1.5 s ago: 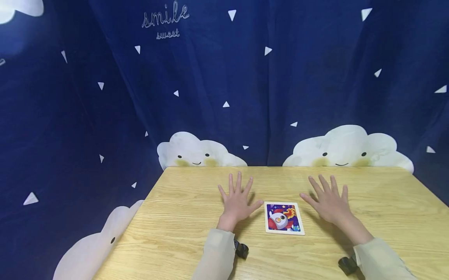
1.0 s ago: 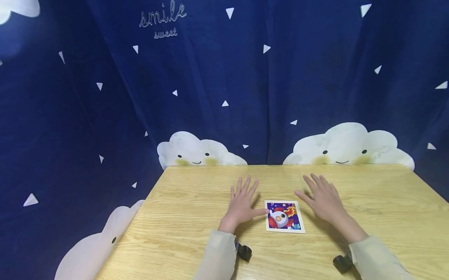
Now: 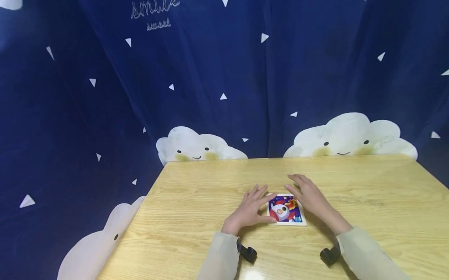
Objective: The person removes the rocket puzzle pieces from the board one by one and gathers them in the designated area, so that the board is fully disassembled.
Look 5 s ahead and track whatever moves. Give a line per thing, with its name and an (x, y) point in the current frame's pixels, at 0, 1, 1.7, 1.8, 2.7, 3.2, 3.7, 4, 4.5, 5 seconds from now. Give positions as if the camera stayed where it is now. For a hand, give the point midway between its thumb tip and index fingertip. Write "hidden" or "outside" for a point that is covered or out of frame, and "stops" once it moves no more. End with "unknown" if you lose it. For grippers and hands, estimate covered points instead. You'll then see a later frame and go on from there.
right hand: (289, 180) (277, 194) stops

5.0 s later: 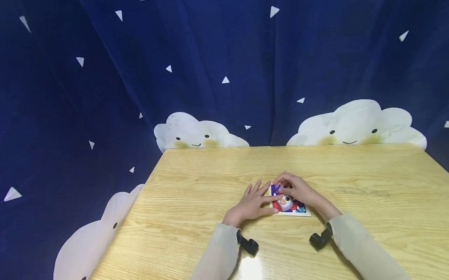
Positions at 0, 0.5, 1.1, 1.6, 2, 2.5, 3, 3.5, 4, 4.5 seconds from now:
purple corner puzzle piece: (276, 189) (276, 189) (275, 186) (276, 186) (280, 186) (287, 185) (295, 185) (301, 184) (309, 185) (316, 185)
right hand: (278, 186) (278, 186) (278, 182) (279, 182) (283, 182) (290, 182) (297, 181) (304, 181) (311, 181) (319, 182)

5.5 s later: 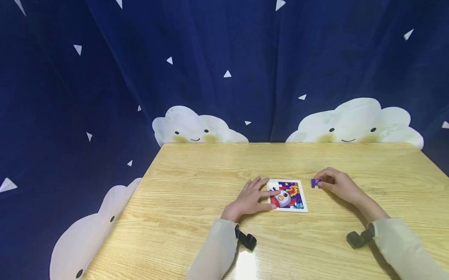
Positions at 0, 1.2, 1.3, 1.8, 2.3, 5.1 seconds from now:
right hand: (318, 181) (311, 181) (308, 182) (292, 183) (286, 183) (286, 181)

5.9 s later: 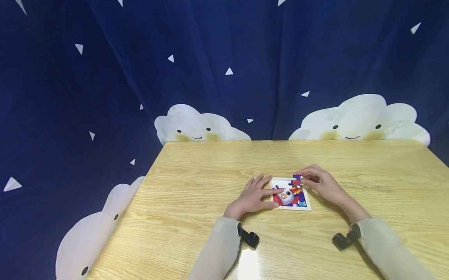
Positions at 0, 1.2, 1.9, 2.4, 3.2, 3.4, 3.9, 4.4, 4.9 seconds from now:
purple and red puzzle piece: (297, 180) (326, 180) (339, 181) (340, 181) (338, 182) stops
right hand: (300, 177) (328, 177) (342, 177) (343, 177) (340, 178) (339, 179) (338, 180) (338, 176) (321, 179)

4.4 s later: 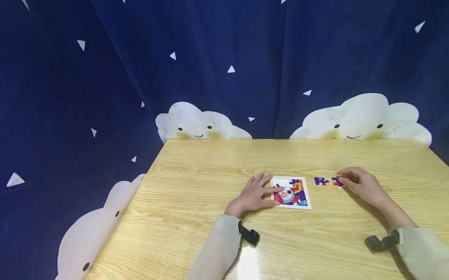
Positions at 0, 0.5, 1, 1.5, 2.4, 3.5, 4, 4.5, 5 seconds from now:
right hand: (339, 176) (322, 178) (307, 180) (298, 182) (296, 184) (297, 183) stops

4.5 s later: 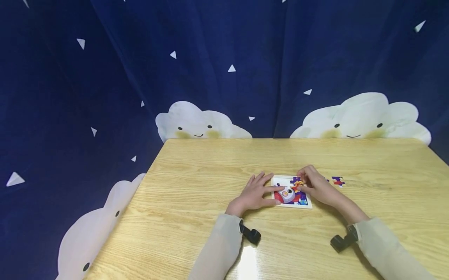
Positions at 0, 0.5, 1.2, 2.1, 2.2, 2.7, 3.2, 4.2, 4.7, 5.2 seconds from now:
purple and yellow flame puzzle piece: (297, 182) (297, 181) (297, 181) (308, 179) (310, 179) (320, 179) (334, 178) (358, 179) stops
right hand: (299, 181) (300, 181) (300, 178) (310, 176) (313, 176) (325, 176) (339, 176) (362, 176) stops

